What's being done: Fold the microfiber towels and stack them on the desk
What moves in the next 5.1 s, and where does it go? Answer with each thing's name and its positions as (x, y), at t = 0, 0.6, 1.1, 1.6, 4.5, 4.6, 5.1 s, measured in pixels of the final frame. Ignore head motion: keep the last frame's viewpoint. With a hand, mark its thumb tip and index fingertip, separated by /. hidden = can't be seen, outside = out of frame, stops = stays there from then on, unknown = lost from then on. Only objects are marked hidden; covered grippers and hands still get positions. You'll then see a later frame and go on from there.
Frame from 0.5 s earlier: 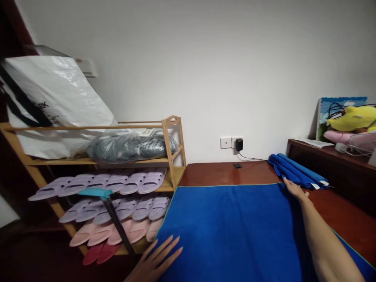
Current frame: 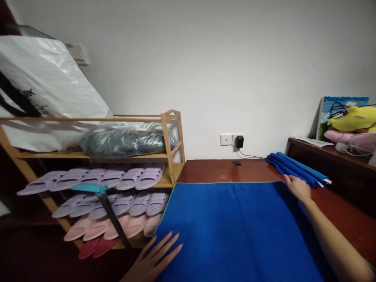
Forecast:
blue towel with green trim: (242, 229) (242, 229) (242, 229) (242, 229) (229, 187) (231, 183) (231, 191)
left hand: outside/(182, 249) outside/(182, 250) outside/(184, 250) (171, 277)/(180, 245) (155, 150)/(160, 138) (154, 149)/(158, 137) (152, 153)/(156, 148)
right hand: (282, 180)/(286, 180) (257, 225)/(253, 206) outside/(243, 244) outside/(244, 251) unknown

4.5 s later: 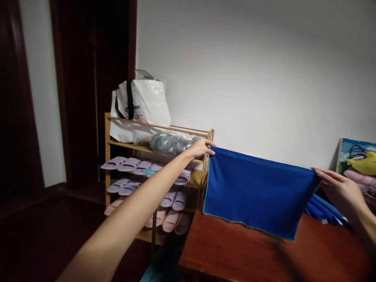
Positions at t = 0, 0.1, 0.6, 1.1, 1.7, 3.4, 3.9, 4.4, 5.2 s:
blue towel with green trim: (256, 192) (255, 191) (255, 197) (249, 193) (237, 197) (261, 258) (241, 245) (234, 234) (239, 241)
left hand: (214, 155)/(217, 148) (213, 154)/(216, 147) (214, 156)/(216, 153) (211, 156)/(210, 157) (208, 157)/(206, 159) (196, 180)/(187, 187) (207, 194)/(206, 192) (224, 209)/(223, 199) (226, 238)/(224, 218)

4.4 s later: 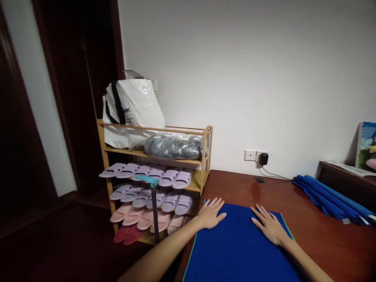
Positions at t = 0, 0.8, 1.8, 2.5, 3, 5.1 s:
blue towel with green trim: (240, 243) (246, 254) (248, 240) (242, 202) (237, 189) (235, 186)
left hand: (227, 215)/(226, 202) (228, 254)/(226, 227) (225, 267)/(224, 235) (225, 218)/(224, 202) (223, 199)/(222, 189) unknown
right hand: (252, 220)/(251, 207) (264, 257)/(264, 233) (273, 265)/(275, 239) (255, 217)/(260, 205) unknown

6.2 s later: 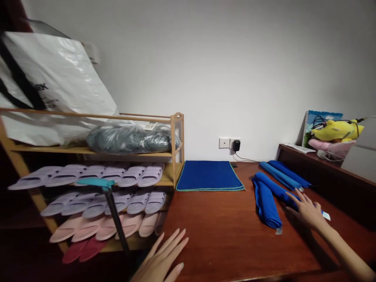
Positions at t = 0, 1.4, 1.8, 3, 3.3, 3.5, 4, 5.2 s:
plain blue microfiber towel: (266, 204) (237, 230) (230, 249) (236, 252) (241, 250) (242, 246) (238, 242) (246, 246)
rolled blue towel with white tag: (285, 196) (277, 182) stops
right hand: (287, 205)/(288, 194) (237, 235)/(241, 241) (227, 242)/(234, 245) (275, 246)/(268, 241) (226, 278)/(231, 277) (207, 270)/(208, 264) (230, 238)/(235, 247) (294, 223)/(292, 207)

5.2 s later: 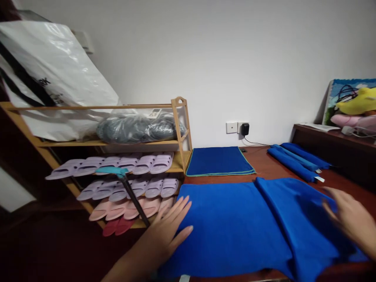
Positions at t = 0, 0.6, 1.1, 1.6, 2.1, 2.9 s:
plain blue microfiber towel: (258, 226) (254, 215) (252, 213) stops
left hand: (190, 231)/(195, 204) (197, 203)/(197, 187) stops
right hand: (312, 204)/(310, 188) (297, 192)/(297, 180) (296, 181)/(302, 184) (302, 179)/(295, 172) (307, 177)/(298, 172) (293, 168)/(295, 161)

